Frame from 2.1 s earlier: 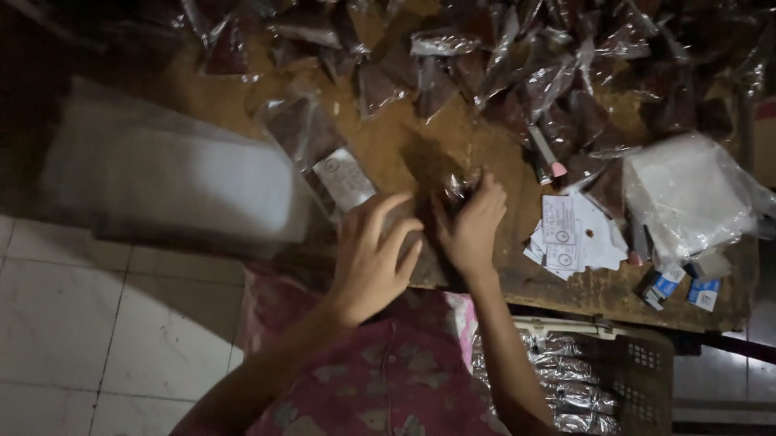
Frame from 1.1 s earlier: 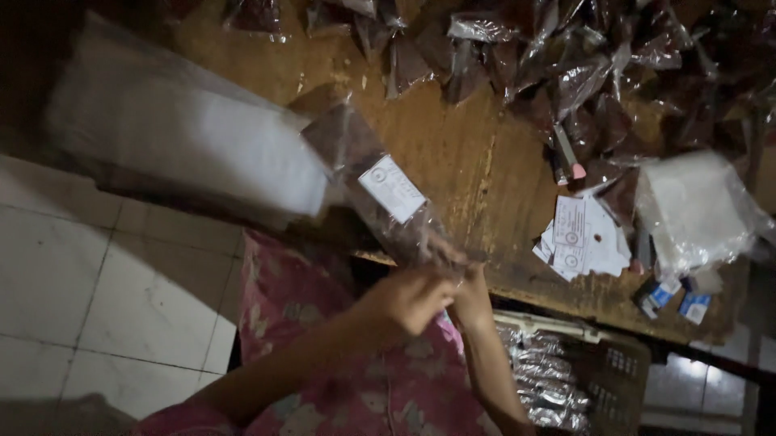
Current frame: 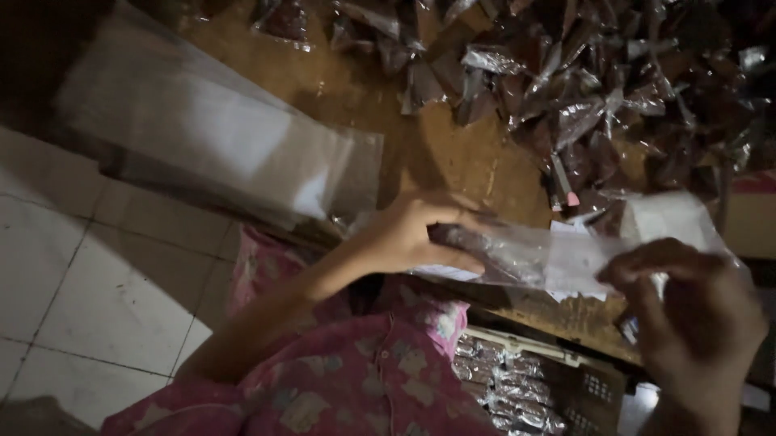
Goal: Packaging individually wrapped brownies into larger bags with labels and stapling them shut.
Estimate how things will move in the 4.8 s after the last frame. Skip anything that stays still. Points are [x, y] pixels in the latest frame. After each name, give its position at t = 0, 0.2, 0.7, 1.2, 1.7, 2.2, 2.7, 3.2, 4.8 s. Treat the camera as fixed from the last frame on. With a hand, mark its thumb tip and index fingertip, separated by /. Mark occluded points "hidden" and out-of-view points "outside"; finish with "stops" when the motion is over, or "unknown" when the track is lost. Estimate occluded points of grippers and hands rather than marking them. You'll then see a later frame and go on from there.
clear plastic bag of brownies with label: [491, 252] [483, 248] [483, 278] [496, 250] [503, 237] [496, 225] [490, 235] [505, 250] [534, 342]
small pink and metal stapler: [563, 182] [563, 182] [563, 182] [563, 182] [563, 182] [551, 168] [470, 198] [614, 224] [476, 204]
left hand: [483, 266]/[494, 231] [479, 267]/[484, 243] [490, 270]/[480, 248] [515, 263]/[508, 214] [511, 266]/[511, 232] [508, 231]/[504, 220] [501, 221]/[486, 214] [516, 250]/[509, 238] outside
right hand: [604, 270]/[633, 246] [547, 284]/[564, 263] [520, 278]/[555, 227] [501, 273]/[512, 246] [538, 205]/[503, 236] [529, 176]/[567, 173] [484, 202]/[508, 187] [675, 199]/[619, 200] [566, 418]/[579, 381]

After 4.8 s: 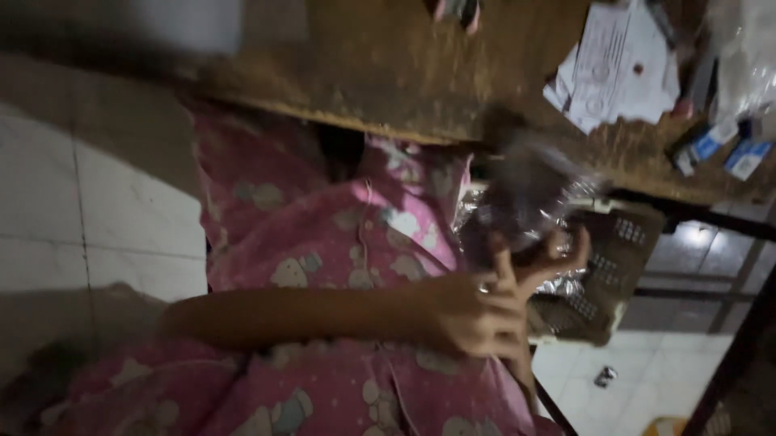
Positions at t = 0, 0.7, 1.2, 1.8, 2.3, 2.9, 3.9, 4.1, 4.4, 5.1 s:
clear plastic bag of brownies with label: [531, 200] [553, 283] hidden hidden hidden hidden hidden hidden hidden hidden
long clear plastic bag: hidden hidden hidden hidden hidden outside [207, 21] outside outside outside
wrapped brownie: hidden hidden hidden hidden hidden hidden [374, 13] [358, 28] [379, 68] [308, 69]
left hand: [512, 344]/[514, 346] [469, 237]/[477, 239] [287, 49]/outside [295, 57]/outside [290, 55]/outside [318, 84]/[290, 85] [302, 55]/[288, 48] [303, 54]/[272, 49] [250, 84]/[248, 85] [299, 105]/[295, 97]
right hand: [566, 282]/[585, 240] [539, 290]/[560, 311] outside outside outside outside outside [319, 47]/outside [352, 112]/[369, 68] [301, 78]/[308, 83]

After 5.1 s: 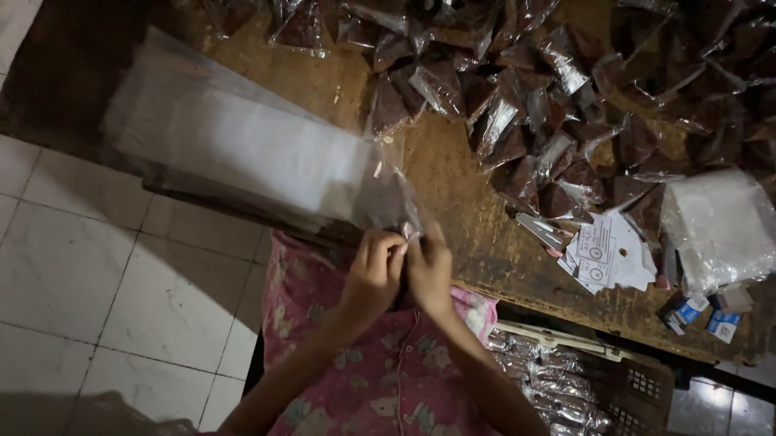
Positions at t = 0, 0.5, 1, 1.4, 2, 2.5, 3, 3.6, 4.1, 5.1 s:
long clear plastic bag: [382, 188] [397, 183] [397, 183] [390, 183] [394, 193] [384, 186] [361, 179] [389, 177] [399, 199] [390, 176]
wrapped brownie: [398, 218] [391, 204] hidden hidden hidden hidden hidden hidden hidden hidden
wrapped brownie: [388, 109] [391, 98] [428, 184] hidden hidden hidden hidden hidden hidden hidden
wrapped brownie: [515, 184] [510, 179] [472, 187] [471, 215] [430, 237] [416, 243] [393, 210] hidden hidden hidden
wrapped brownie: hidden hidden hidden hidden hidden hidden hidden [439, 83] [464, 120] hidden
wrapped brownie: hidden hidden hidden hidden hidden hidden hidden [499, 120] [518, 140] [431, 208]
left hand: [404, 245]/[400, 240] [394, 129]/[385, 96] [449, 192]/[417, 160] [435, 233]/[409, 180] [398, 209]/[405, 173] [412, 275]/[427, 210] [384, 232]/[388, 202] [414, 191]/[414, 167] [460, 146]/[461, 107] [436, 237]/[430, 235]
right hand: [401, 227]/[400, 228] [482, 211]/[495, 188] [442, 207]/[480, 184] [455, 240]/[481, 214] [413, 251]/[430, 210] [415, 269]/[417, 225] [394, 226]/[403, 196] [453, 197]/[445, 188] [506, 151]/[534, 112] [449, 218]/[436, 217]

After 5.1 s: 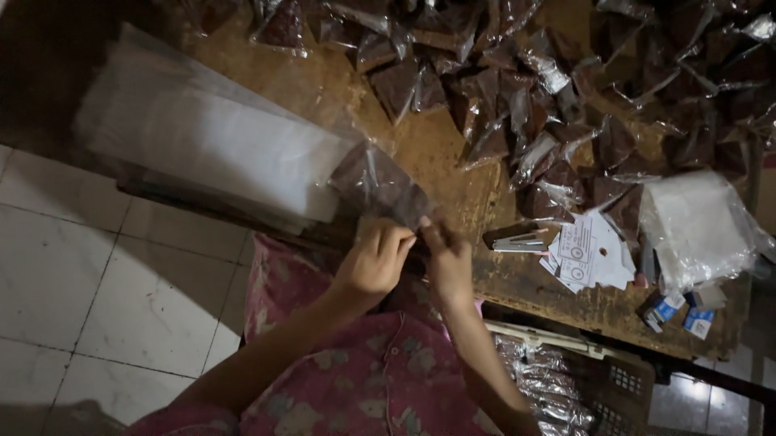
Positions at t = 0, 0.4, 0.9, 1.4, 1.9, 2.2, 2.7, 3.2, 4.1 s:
long clear plastic bag: [370, 179] [358, 170] [375, 188] [375, 188] [375, 188] [359, 173] [358, 169] [353, 140] [360, 158]
wrapped brownie: [412, 212] [385, 200] hidden hidden hidden hidden hidden hidden hidden
wrapped brownie: [395, 88] [395, 88] [390, 76] [409, 123] [408, 157] hidden hidden hidden hidden
wrapped brownie: [487, 145] [487, 145] [471, 145] [462, 164] [443, 155] [464, 181] [434, 225] hidden hidden
left hand: [417, 241]/[411, 238] [425, 255]/[414, 252] [412, 113]/[389, 72] [383, 125]/[389, 147] [385, 172]/[389, 167] [439, 237]/[414, 191] [433, 266]/[423, 207] [374, 199]/[372, 201] [420, 224]/[419, 184]
right hand: [430, 222]/[417, 220] [407, 246]/[405, 227] [465, 167]/[477, 144] [451, 180]/[481, 139] [436, 175]/[451, 142] [433, 198]/[465, 174] [419, 234]/[443, 206] [417, 238]/[415, 233] [600, 258]/[609, 261]

